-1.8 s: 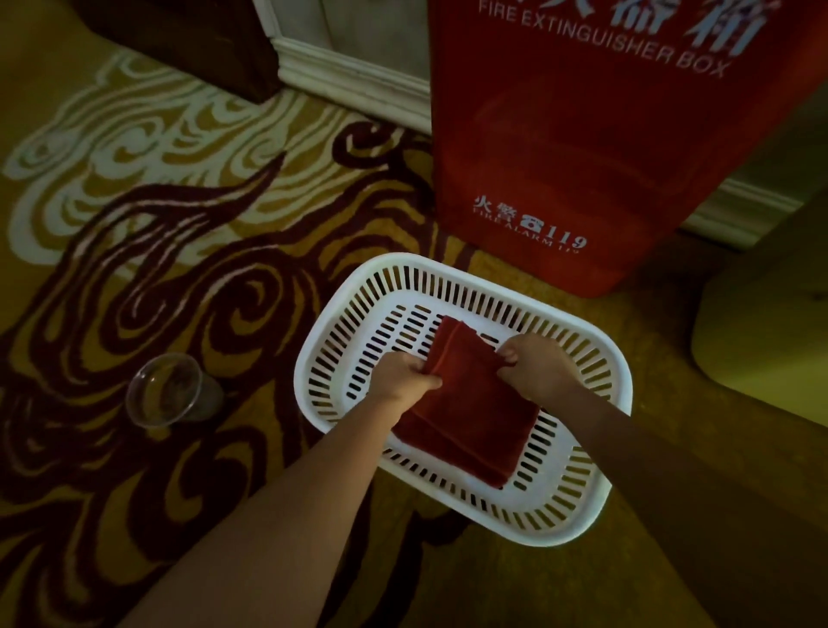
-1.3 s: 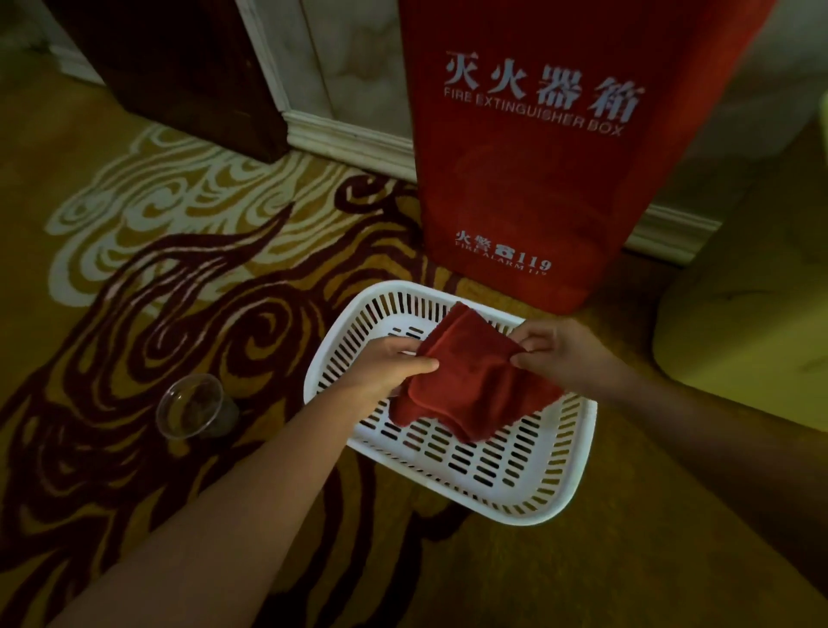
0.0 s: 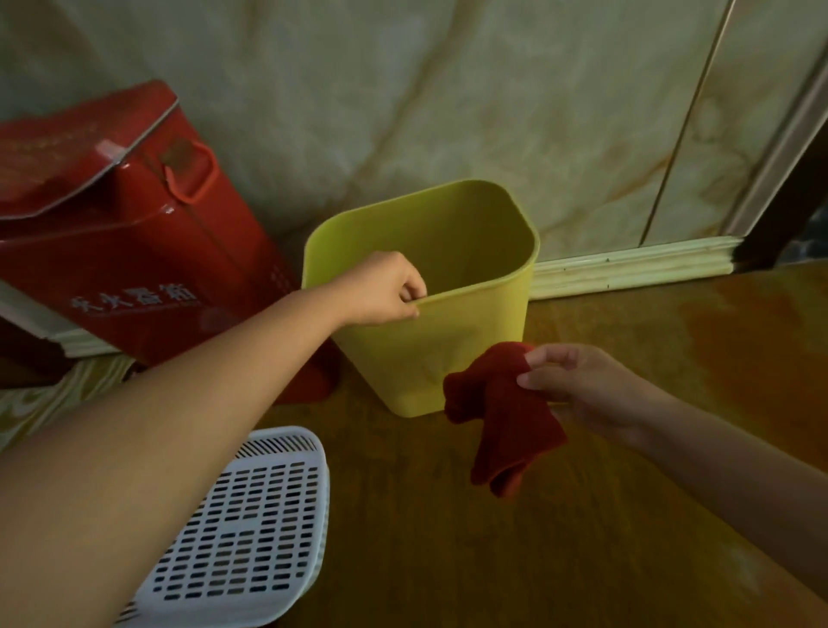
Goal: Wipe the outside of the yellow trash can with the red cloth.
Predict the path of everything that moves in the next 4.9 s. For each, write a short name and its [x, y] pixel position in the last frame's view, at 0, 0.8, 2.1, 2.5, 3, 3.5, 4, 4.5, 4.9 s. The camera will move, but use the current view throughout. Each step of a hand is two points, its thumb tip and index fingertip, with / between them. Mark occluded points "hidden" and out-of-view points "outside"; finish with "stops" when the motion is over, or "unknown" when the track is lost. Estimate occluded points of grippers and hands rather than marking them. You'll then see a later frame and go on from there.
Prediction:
red cloth: [505, 412] [658, 326] [507, 291] [582, 353] [562, 332] [569, 260] [644, 355] [597, 202] [543, 234]
yellow trash can: [422, 295] [472, 343] [481, 328] [471, 328] [469, 328] [511, 325] [510, 314] [544, 311] [493, 302]
left hand: [419, 312]/[426, 309] [417, 277]/[421, 277] [398, 308]/[428, 253] [399, 303]/[420, 254] [387, 310]/[413, 268] [513, 216]/[522, 224] [460, 255]/[463, 258] [505, 216]/[523, 223] [407, 273]/[446, 196]
right hand: [513, 382]/[519, 373] [699, 287]/[708, 271] [449, 282]/[466, 236] [550, 330]/[576, 305] [521, 318]/[541, 280] [526, 240]/[562, 184] [644, 327]/[639, 307] [548, 176]/[575, 131] [499, 228]/[517, 178]

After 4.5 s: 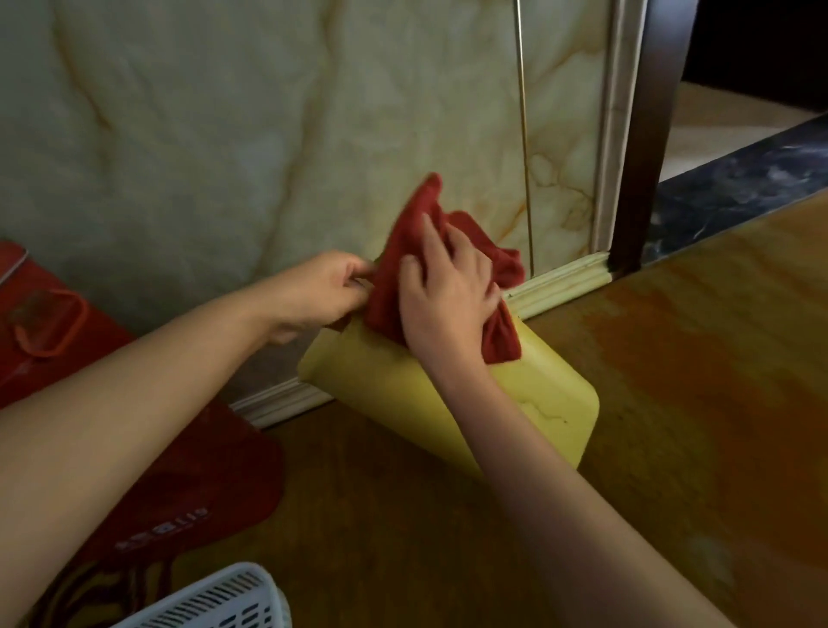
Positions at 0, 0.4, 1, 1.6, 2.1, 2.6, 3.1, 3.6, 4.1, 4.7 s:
red cloth: [446, 272] [426, 306] [464, 319] [503, 320] [430, 347] [444, 374] [417, 387] [486, 429] [436, 352] [498, 338]
yellow trash can: [450, 369] [404, 372] [423, 358] [409, 352] [370, 424] [371, 412] [368, 409] [364, 410] [387, 394] [421, 375]
left hand: [384, 294]/[403, 296] [307, 369]/[329, 286] [351, 324]/[368, 284] [364, 306]/[364, 317] [336, 317]/[356, 310] [296, 367]/[319, 325] [298, 368]/[318, 330] [265, 415]/[288, 375] [329, 336]/[344, 306] [354, 349]/[373, 336]
right hand: [407, 254]/[421, 211] [386, 303]/[392, 255] [403, 302]/[422, 260] [466, 304]/[480, 270] [393, 343]/[409, 293] [415, 351]/[426, 319] [370, 390]/[382, 341] [464, 405]/[501, 380] [393, 343]/[412, 297] [504, 296]/[505, 278]

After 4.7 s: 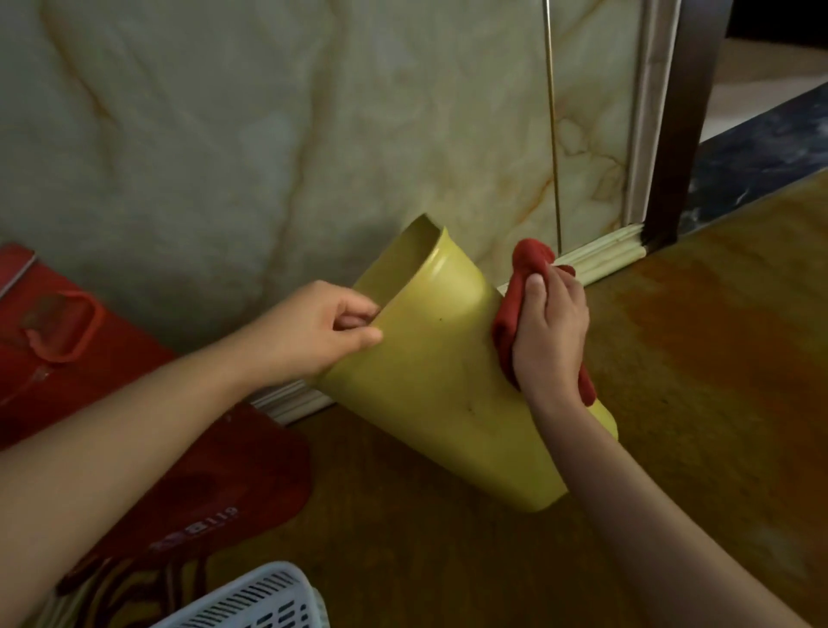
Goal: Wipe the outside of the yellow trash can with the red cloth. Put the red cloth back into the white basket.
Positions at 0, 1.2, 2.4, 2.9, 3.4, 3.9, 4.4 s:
red cloth: [537, 321] [534, 413] [438, 420] [481, 444] [464, 540] outside outside
yellow trash can: [453, 365] [451, 357] [336, 394] [364, 383] [357, 409] stops
left hand: [382, 340]/[401, 325] [415, 285]/[425, 260] [339, 411]/[319, 425] [414, 350]/[413, 337] [400, 435]/[407, 397] outside/[399, 599] outside/[217, 612]
right hand: [543, 274]/[541, 255] [490, 425]/[522, 364] [425, 414]/[446, 360] [471, 446]/[474, 408] [456, 541]/[453, 494] [399, 592]/[402, 549] [219, 602]/[211, 561]

